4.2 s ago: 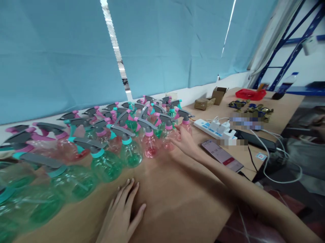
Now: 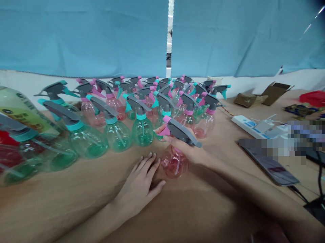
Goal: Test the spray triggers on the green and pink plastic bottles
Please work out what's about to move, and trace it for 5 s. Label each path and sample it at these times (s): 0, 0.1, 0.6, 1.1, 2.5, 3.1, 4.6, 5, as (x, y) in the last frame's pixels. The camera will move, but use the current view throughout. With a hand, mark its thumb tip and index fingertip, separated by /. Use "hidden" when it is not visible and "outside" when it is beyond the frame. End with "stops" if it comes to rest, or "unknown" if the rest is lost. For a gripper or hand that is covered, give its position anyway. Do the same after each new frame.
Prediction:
right hand: (165, 139)/(157, 132) (165, 139)/(158, 133) (165, 138)/(164, 138) (167, 137)/(164, 140) (166, 142)/(164, 137) (166, 142)/(165, 138) (166, 139)/(168, 142) (167, 141)/(163, 135)

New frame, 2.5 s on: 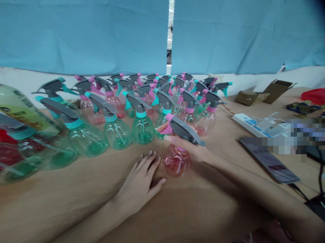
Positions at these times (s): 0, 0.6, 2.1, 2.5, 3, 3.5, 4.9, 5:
right hand: (166, 140)/(164, 135) (166, 139)/(165, 136) (166, 137)/(168, 140) (167, 139)/(163, 133) (167, 140)/(163, 130) (168, 139)/(162, 131) (167, 140)/(169, 140) (167, 140)/(167, 137)

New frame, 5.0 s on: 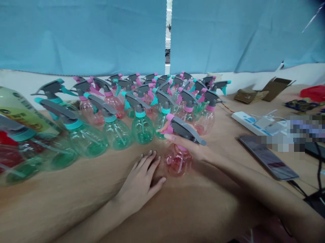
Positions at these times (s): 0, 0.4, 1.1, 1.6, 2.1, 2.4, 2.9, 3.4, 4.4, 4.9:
right hand: (166, 139)/(166, 136) (167, 139)/(165, 134) (166, 140)/(166, 136) (167, 139)/(166, 136) (166, 139)/(168, 138) (167, 137)/(173, 141) (165, 138)/(164, 136) stops

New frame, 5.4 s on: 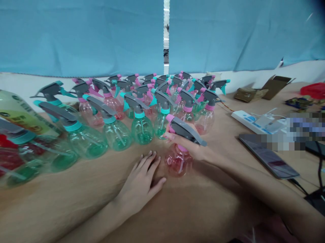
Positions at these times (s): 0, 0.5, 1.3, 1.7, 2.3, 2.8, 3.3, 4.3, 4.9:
pink spray bottle: (180, 154) (180, 154) (181, 150) (193, 151) (226, 129) (219, 116) (216, 114) (219, 118) (219, 118)
left hand: (164, 179)/(160, 159) (164, 179)/(161, 159) (164, 176)/(160, 158) (168, 175)/(164, 158) (213, 162)/(210, 148) (219, 153)/(217, 142) (223, 148)/(218, 137) (197, 165)/(196, 152) (92, 206)/(96, 185)
right hand: (166, 136)/(171, 140) (166, 138)/(165, 138) (170, 159)/(171, 135) (193, 165)/(194, 147) (233, 129)/(236, 124) (224, 113)/(225, 106) (221, 112)/(223, 105) (205, 147)/(204, 137) (108, 192)/(106, 178)

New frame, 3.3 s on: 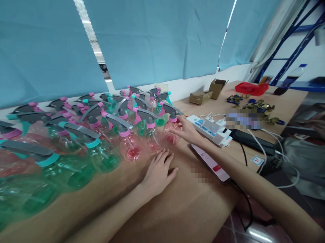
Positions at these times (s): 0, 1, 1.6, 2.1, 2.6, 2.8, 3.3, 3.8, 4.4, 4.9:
green spray bottle: outside outside outside outside outside outside outside (67, 233) outside outside
left hand: (176, 168)/(173, 155) (148, 202)/(148, 183) outside unknown
right hand: (168, 130)/(170, 121) (147, 183)/(147, 169) outside outside unknown

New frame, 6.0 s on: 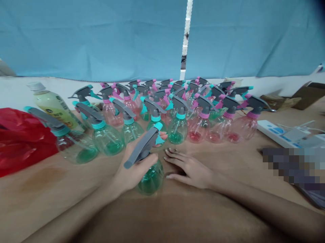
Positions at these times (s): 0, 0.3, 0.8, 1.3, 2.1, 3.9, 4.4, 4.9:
left hand: (157, 153)/(166, 135) (157, 153)/(166, 135) (156, 153)/(165, 138) (154, 152)/(165, 138) (155, 152)/(164, 145) (156, 152)/(161, 154) (155, 152)/(163, 144) (156, 152)/(161, 146)

